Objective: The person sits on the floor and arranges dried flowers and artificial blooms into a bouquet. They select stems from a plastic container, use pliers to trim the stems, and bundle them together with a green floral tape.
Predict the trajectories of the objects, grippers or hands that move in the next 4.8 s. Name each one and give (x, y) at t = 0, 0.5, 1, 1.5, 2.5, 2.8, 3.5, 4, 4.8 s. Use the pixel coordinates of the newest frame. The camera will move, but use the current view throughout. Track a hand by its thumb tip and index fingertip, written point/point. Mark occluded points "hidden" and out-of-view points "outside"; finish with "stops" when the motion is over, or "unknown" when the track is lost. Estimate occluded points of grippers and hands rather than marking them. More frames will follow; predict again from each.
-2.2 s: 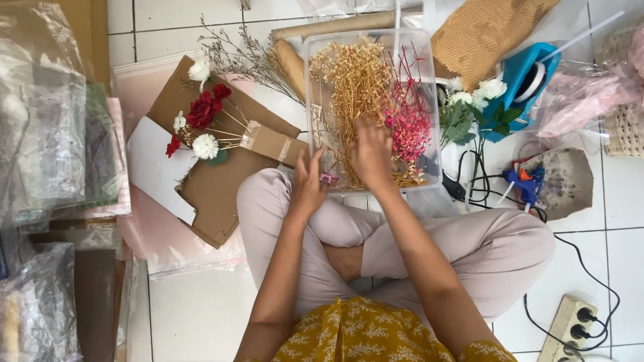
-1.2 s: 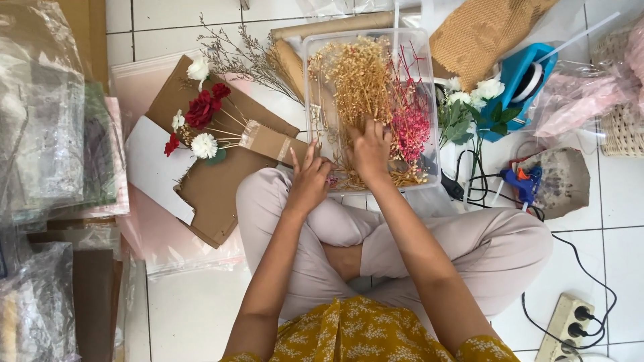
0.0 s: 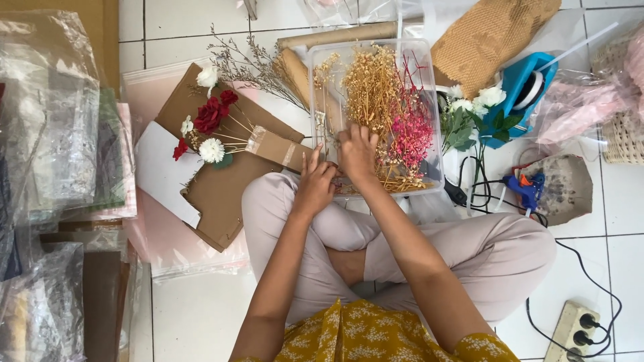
bunch of golden dried flowers: (371, 101) (371, 101) (367, 102) (356, 104) stops
left hand: (332, 185)/(337, 179) (334, 185)/(339, 178) (337, 155)/(342, 151) (345, 138)/(344, 137) (346, 137)/(342, 132) (346, 137)/(333, 122) (345, 138)/(342, 136) (356, 153)/(356, 145) (356, 148)/(355, 140)
right hand: (344, 150)/(341, 141) (362, 141)/(370, 127) (356, 147)/(359, 136) (361, 145)/(363, 128) (355, 136)/(355, 129) (360, 141)/(359, 134) (353, 157)/(352, 152) (360, 148)/(361, 141) (355, 153)/(357, 147)

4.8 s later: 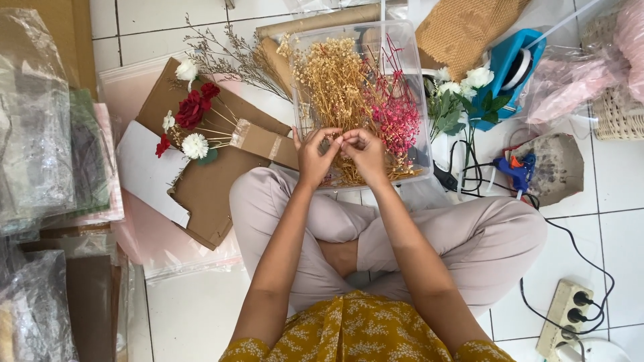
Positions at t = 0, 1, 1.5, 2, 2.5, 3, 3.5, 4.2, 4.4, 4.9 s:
left hand: (342, 138)/(340, 129) (332, 137)/(331, 132) (340, 150)/(340, 145) (337, 135)/(337, 131) (334, 133)/(334, 133) (341, 139)/(338, 135) (339, 141)/(338, 139) (335, 136)/(333, 130) (334, 137)/(332, 129) (337, 140)/(336, 136)
right hand: (341, 144)/(343, 137) (352, 129)/(350, 127) (355, 128)/(356, 121) (341, 139)/(343, 133) (340, 135)/(339, 130) (343, 133)/(343, 130) (345, 135)/(343, 130) (340, 139)/(341, 139) (342, 134)/(341, 133) (384, 128)/(386, 123)

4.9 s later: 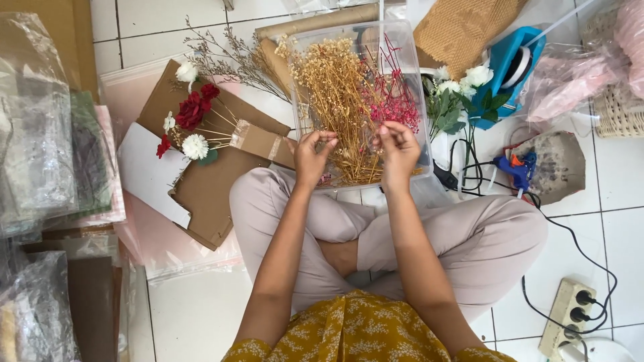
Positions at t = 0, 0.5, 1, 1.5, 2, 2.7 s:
right hand: (383, 128)/(385, 123) (360, 139)/(364, 136) (337, 138)/(339, 133) (336, 143)/(337, 138) (343, 137)/(344, 134) (346, 138)/(347, 138)

